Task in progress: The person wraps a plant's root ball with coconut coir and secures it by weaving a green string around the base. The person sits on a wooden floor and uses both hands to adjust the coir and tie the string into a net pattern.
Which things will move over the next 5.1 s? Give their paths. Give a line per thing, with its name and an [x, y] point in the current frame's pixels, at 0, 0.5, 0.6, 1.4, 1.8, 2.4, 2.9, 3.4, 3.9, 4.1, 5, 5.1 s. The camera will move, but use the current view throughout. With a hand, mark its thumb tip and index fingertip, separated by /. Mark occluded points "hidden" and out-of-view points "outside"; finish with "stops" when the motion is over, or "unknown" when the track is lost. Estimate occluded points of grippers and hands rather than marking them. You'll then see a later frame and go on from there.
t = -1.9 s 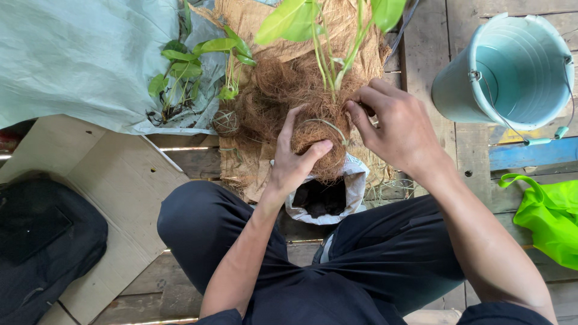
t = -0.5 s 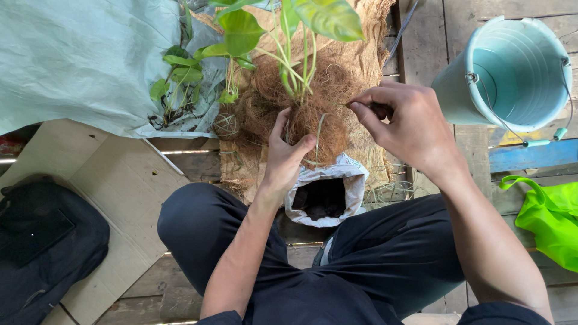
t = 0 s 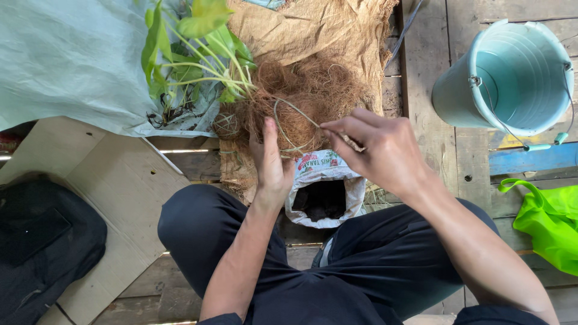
leafy plant with coir-wrapped root ball: [285, 121] [277, 120] [277, 120] [329, 79] [354, 73] [299, 113] [272, 109] [267, 111] [277, 115] [284, 115] [326, 141] [333, 146]
pale green string: [296, 112] [284, 118] [284, 117] [332, 91] [350, 83] [307, 107] [285, 116] [279, 111] [287, 108] [297, 115] [344, 144] [346, 147]
left hand: [268, 120]/[268, 108] [245, 120]/[268, 107] [245, 124]/[268, 108] [316, 142]/[296, 92] [325, 121]/[310, 91] [309, 129]/[288, 93] [280, 110]/[242, 100] [263, 104]/[257, 95] [261, 108]/[269, 102] [287, 112]/[267, 102] [343, 161]/[316, 116] [340, 169]/[325, 122]
right hand: [331, 136]/[328, 129] [317, 153]/[306, 134] [314, 155]/[304, 136] [320, 118]/[347, 91] [383, 83]/[363, 92] [333, 113]/[341, 140] [324, 146]/[315, 148] [324, 154]/[313, 155] [332, 140]/[325, 143] [332, 143]/[326, 145] [350, 127]/[356, 123] [351, 127]/[356, 120]

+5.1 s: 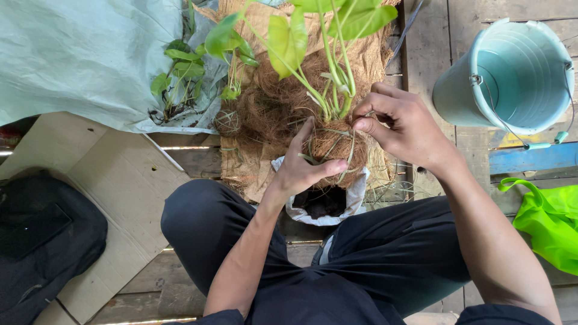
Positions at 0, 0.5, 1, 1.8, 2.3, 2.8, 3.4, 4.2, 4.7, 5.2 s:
leafy plant with coir-wrapped root ball: [335, 144] [336, 149] [322, 147] [308, 142] [302, 137] [304, 125] [295, 111] [286, 111] [304, 115] [323, 130]
pale green string: [349, 144] [344, 145] [324, 139] [314, 144] [308, 135] [307, 119] [296, 107] [292, 107] [308, 110] [334, 134]
left hand: [343, 167]/[328, 120] [334, 169]/[316, 116] [307, 167]/[311, 133] [278, 140]/[304, 133] [271, 130]/[293, 125] [275, 125]/[294, 117] [264, 115]/[282, 105] [277, 117]/[282, 115] [319, 127]/[278, 114] [326, 143]/[301, 117]
right hand: [354, 125]/[359, 117] [347, 114]/[351, 111] [335, 115]/[336, 114] [334, 133]/[323, 122] [335, 140]/[322, 121] [346, 141]/[345, 124] [332, 136]/[337, 132] [311, 166]/[313, 161] [336, 138]/[339, 135] [362, 112]/[365, 105]

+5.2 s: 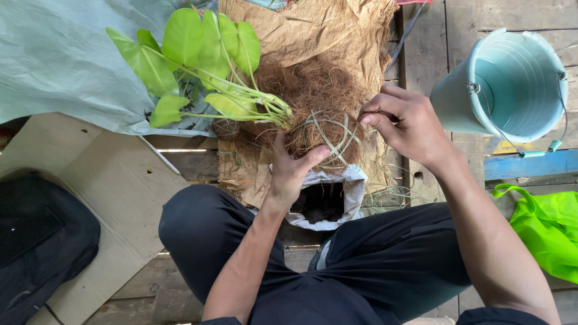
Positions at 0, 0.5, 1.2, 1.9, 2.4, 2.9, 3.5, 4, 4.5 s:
leafy plant with coir-wrapped root ball: [322, 136] [321, 142] [326, 132] [302, 122] [312, 128] [322, 132] [323, 135] [318, 147] [317, 129]
pale green string: [333, 140] [333, 142] [331, 138] [313, 123] [326, 131] [335, 135] [336, 135] [326, 152] [327, 135]
left hand: [325, 149]/[300, 122] [309, 155]/[290, 129] [302, 151]/[278, 102] [304, 130]/[278, 122] [320, 134]/[280, 119] [323, 141]/[295, 118] [320, 143]/[294, 117] [307, 160]/[315, 124] [313, 143]/[282, 100]
right hand: [361, 120]/[363, 113] [348, 125]/[349, 124] [358, 129]/[351, 137] [307, 160]/[326, 111] [337, 138]/[354, 127] [360, 120]/[365, 107] [360, 118]/[368, 109] [343, 135]/[335, 121] [342, 122]/[338, 139]

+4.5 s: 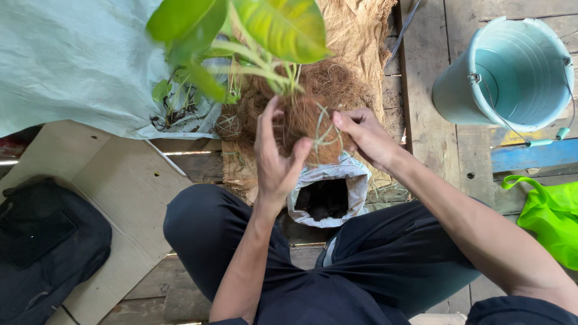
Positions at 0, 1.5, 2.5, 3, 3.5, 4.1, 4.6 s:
leafy plant with coir-wrapped root ball: [312, 128] [313, 135] [313, 154] [309, 157] [300, 144] [296, 133] [293, 135]
pale green string: [322, 134] [318, 139] [322, 156] [316, 160] [304, 149] [302, 131] [298, 136]
left hand: [307, 142]/[275, 100] [309, 139]/[276, 140] [303, 165]/[304, 118] [297, 158]/[290, 109] [248, 145]/[263, 110] [295, 135]/[290, 122] [287, 134]/[276, 123]
right hand: [337, 119]/[335, 137] [329, 142]/[332, 132] [336, 136]/[335, 134] [333, 147]/[326, 137] [323, 127]/[321, 129] [299, 154]/[318, 119] [316, 145]/[326, 134]

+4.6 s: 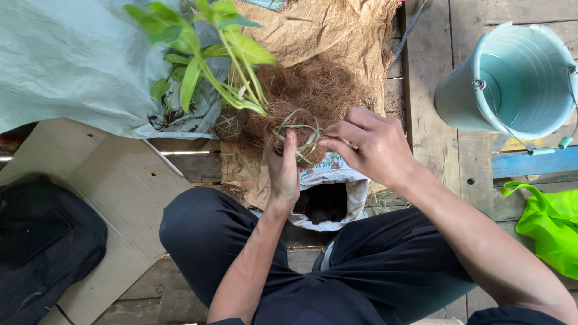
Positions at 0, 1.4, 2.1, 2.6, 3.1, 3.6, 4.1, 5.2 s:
leafy plant with coir-wrapped root ball: [296, 135] [312, 154] [312, 121] [304, 135] [309, 135] [307, 144] [306, 145] [293, 133]
pale green string: [303, 136] [316, 159] [318, 119] [309, 139] [318, 140] [309, 145] [308, 147] [300, 133]
left hand: [290, 134]/[279, 123] [293, 151]/[317, 146] [286, 131]/[301, 115] [294, 134]/[306, 128] [287, 134]/[301, 125] [279, 138]/[299, 114] [279, 139]/[295, 120] [287, 132]/[288, 122]
right hand: [320, 146]/[330, 136] [333, 133]/[324, 131] [316, 135]/[331, 101] [322, 150]/[328, 118] [343, 128]/[355, 117] [329, 132]/[325, 130] [335, 138]/[322, 135] [324, 162]/[328, 130]

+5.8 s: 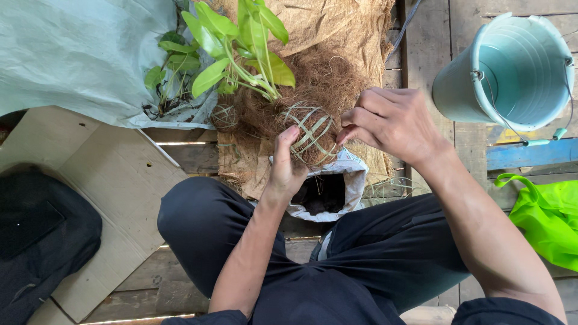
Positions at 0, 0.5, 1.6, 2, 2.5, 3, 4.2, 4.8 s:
leafy plant with coir-wrapped root ball: [306, 131] [313, 140] [309, 125] [313, 130] [331, 141] [339, 146] [308, 141] [282, 128]
pale green string: [311, 134] [314, 144] [320, 127] [325, 133] [339, 144] [344, 147] [309, 142] [284, 128]
left hand: [290, 127]/[306, 123] [297, 151]/[313, 137] [307, 135]/[291, 116] [318, 137]/[303, 116] [339, 149]/[326, 121] [350, 157]/[336, 125] [277, 135]/[304, 128] [244, 124]/[278, 108]
right hand: [339, 139]/[351, 121] [340, 137]/[337, 113] [317, 160]/[331, 111] [343, 139]/[352, 127] [350, 124]/[358, 114] [351, 117]/[364, 105] [330, 125]/[326, 124] [322, 155]/[321, 151]

